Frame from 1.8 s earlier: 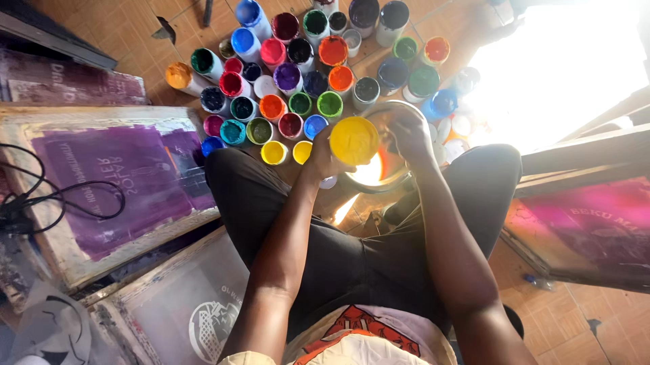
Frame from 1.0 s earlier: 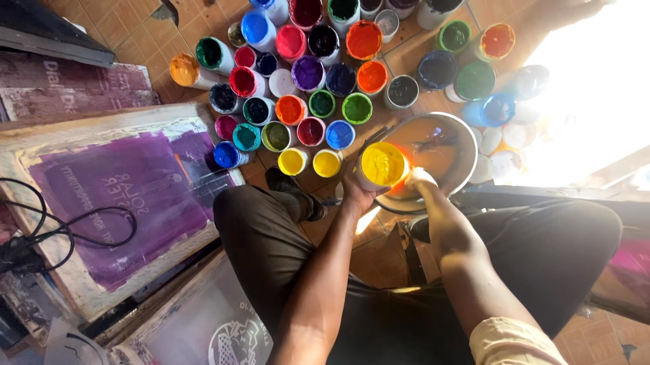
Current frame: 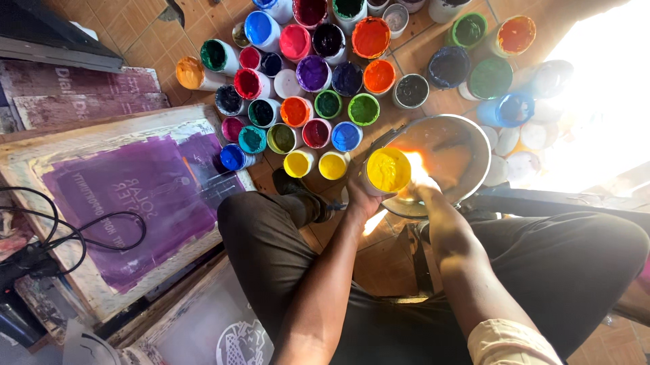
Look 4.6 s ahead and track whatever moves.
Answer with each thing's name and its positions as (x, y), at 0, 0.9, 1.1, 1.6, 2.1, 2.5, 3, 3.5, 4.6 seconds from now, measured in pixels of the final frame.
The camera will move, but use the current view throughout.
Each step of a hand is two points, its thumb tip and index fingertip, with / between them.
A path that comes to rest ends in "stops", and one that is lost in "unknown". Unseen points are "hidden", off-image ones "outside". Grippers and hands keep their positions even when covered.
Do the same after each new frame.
small dark sponge: hidden hidden hidden hidden (437, 171) (399, 200) (409, 199) (399, 202) (407, 205)
left hand: (358, 161)/(379, 161) (366, 156)/(382, 157) (365, 156)/(381, 156) (359, 156)/(380, 156) (361, 159)/(386, 160) (345, 160)/(379, 151) (356, 169)/(389, 159) (362, 166)/(394, 165) (345, 159)/(382, 156)
right hand: (393, 171)/(392, 170) (412, 171)/(413, 169) (420, 181)/(419, 172) (432, 160)/(429, 165) (435, 156)/(454, 148) (397, 197)/(410, 184) (417, 192)/(419, 180) (408, 197)/(412, 188) (403, 199)/(415, 184)

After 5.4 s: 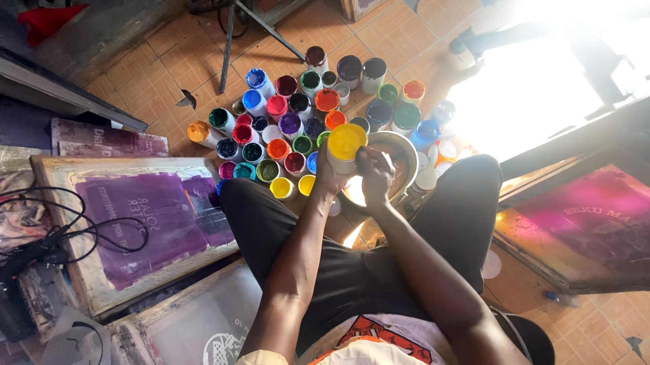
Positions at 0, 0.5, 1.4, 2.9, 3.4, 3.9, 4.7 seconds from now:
white jar of yellow ink: (346, 145) (355, 157) (347, 144) (354, 150) (348, 149) (348, 149) (357, 159)
small dark sponge: (363, 159) (376, 152) (366, 153) (379, 147) (363, 158) (365, 154) (374, 148)
left hand: (326, 136)/(350, 136) (340, 139)/(363, 149) (322, 134)/(347, 132) (347, 149)/(357, 142) (324, 136)/(350, 133) (325, 134)/(350, 131) (331, 133)/(354, 140)
right hand: (360, 154)/(365, 150) (374, 147)/(377, 141) (366, 149)/(371, 146) (380, 142)/(383, 146) (360, 151)/(366, 149) (366, 150)/(371, 148) (372, 143)/(377, 139)

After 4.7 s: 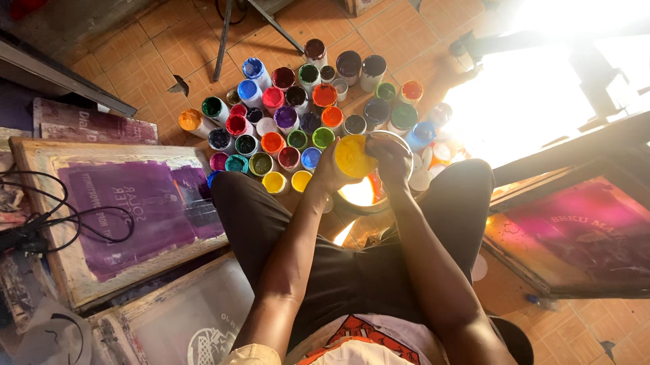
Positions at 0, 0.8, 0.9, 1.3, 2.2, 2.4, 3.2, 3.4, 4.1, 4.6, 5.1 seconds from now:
white jar of yellow ink: (353, 158) (354, 163) (359, 161) (347, 153) (354, 161) (351, 155) (352, 166) (348, 157) (346, 146) (344, 140) (354, 146)
small dark sponge: (371, 148) (373, 148) (377, 147) (367, 152) (372, 152) (368, 156) (383, 149) (379, 146) (373, 142) (365, 149) (383, 138)
left hand: (328, 131)/(351, 139) (335, 144)/(367, 152) (336, 145)/(368, 150) (324, 138)/(351, 139) (333, 137)/(355, 145) (348, 139)/(366, 150) (364, 177)/(368, 160) (357, 175)/(363, 151) (337, 126)/(354, 143) (337, 124)/(351, 139) (348, 124)/(361, 146)
right hand: (369, 143)/(374, 140) (370, 139)/(373, 135) (374, 139)/(377, 134) (367, 146)/(372, 143) (371, 143)/(375, 140) (369, 146)/(373, 146) (391, 138)/(390, 132) (384, 145)/(387, 128) (373, 137)/(373, 130) (367, 139)/(366, 137) (389, 130)/(388, 129)

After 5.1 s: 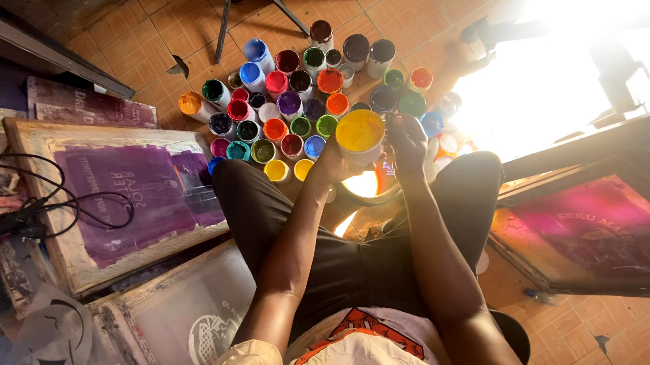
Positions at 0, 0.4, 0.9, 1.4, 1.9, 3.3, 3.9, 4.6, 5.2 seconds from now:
white jar of yellow ink: (361, 136) (353, 134) (354, 134) (347, 131) (350, 138) (367, 148) (350, 137) (353, 153) (352, 153)
small dark sponge: (389, 128) (379, 131) (378, 134) (370, 138) (373, 140) (387, 135) (375, 133) (371, 138) (375, 141)
left hand: (354, 112)/(367, 136) (349, 114)/(354, 136) (344, 119)/(357, 131) (325, 118)/(340, 119) (322, 121)/(347, 125) (338, 127)/(353, 132) (339, 118)/(360, 131) (343, 123)/(358, 142) (353, 153)/(356, 135)
right hand: (396, 120)/(395, 118) (379, 127)/(380, 124) (380, 128)/(383, 127) (372, 137)/(373, 138) (374, 133)/(375, 133) (381, 132)/(384, 129) (376, 129)/(377, 128) (367, 134)/(372, 135) (374, 135)/(377, 136)

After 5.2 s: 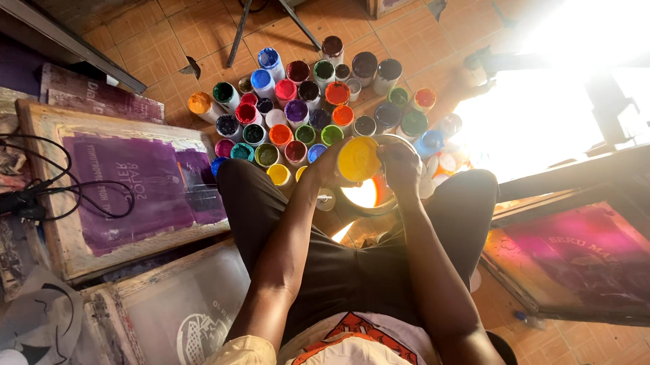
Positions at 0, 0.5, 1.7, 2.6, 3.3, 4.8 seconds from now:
white jar of yellow ink: (357, 161) (361, 179) (339, 142) (342, 157) (338, 155) (354, 161)
small dark sponge: (381, 151) (377, 157) (369, 155) (367, 159) (359, 157) (378, 150)
left hand: (359, 161)/(363, 145) (355, 143)/(379, 159) (317, 137)/(348, 136) (342, 142)/(355, 158) (338, 141)/(357, 154) (334, 135)/(356, 148)
right hand: (380, 145)/(384, 147) (384, 145)/(384, 143) (368, 149)/(373, 140) (366, 149)/(368, 151) (357, 158)/(356, 156) (377, 142)/(380, 142)

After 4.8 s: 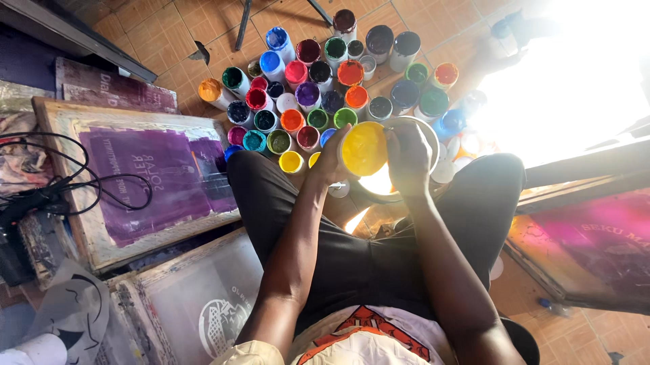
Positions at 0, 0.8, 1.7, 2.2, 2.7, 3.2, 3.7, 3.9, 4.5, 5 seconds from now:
white jar of yellow ink: (364, 150) (353, 148) (360, 144) (347, 135) (349, 133) (354, 133) (355, 133) stops
small dark sponge: (389, 138) (383, 142) (391, 138) (386, 138) (376, 151) (387, 146) (388, 148) (390, 145) (387, 143) (393, 145)
left hand: (343, 124)/(365, 136) (345, 119)/(366, 138) (334, 131)/(360, 129) (322, 128)/(366, 114) (333, 123)/(357, 128) (342, 123)/(359, 130) (345, 117)/(361, 127) (347, 119)/(365, 127) (346, 117)/(365, 125) (347, 117)/(375, 123)
right hand: (389, 129)/(391, 129) (382, 136)/(385, 138) (399, 132)/(402, 134) (392, 133)/(396, 125) (370, 145)/(373, 140) (374, 141)/(382, 128) (376, 142)/(382, 131) (382, 140)/(385, 132) (374, 139)/(380, 133) (384, 135)/(384, 131)

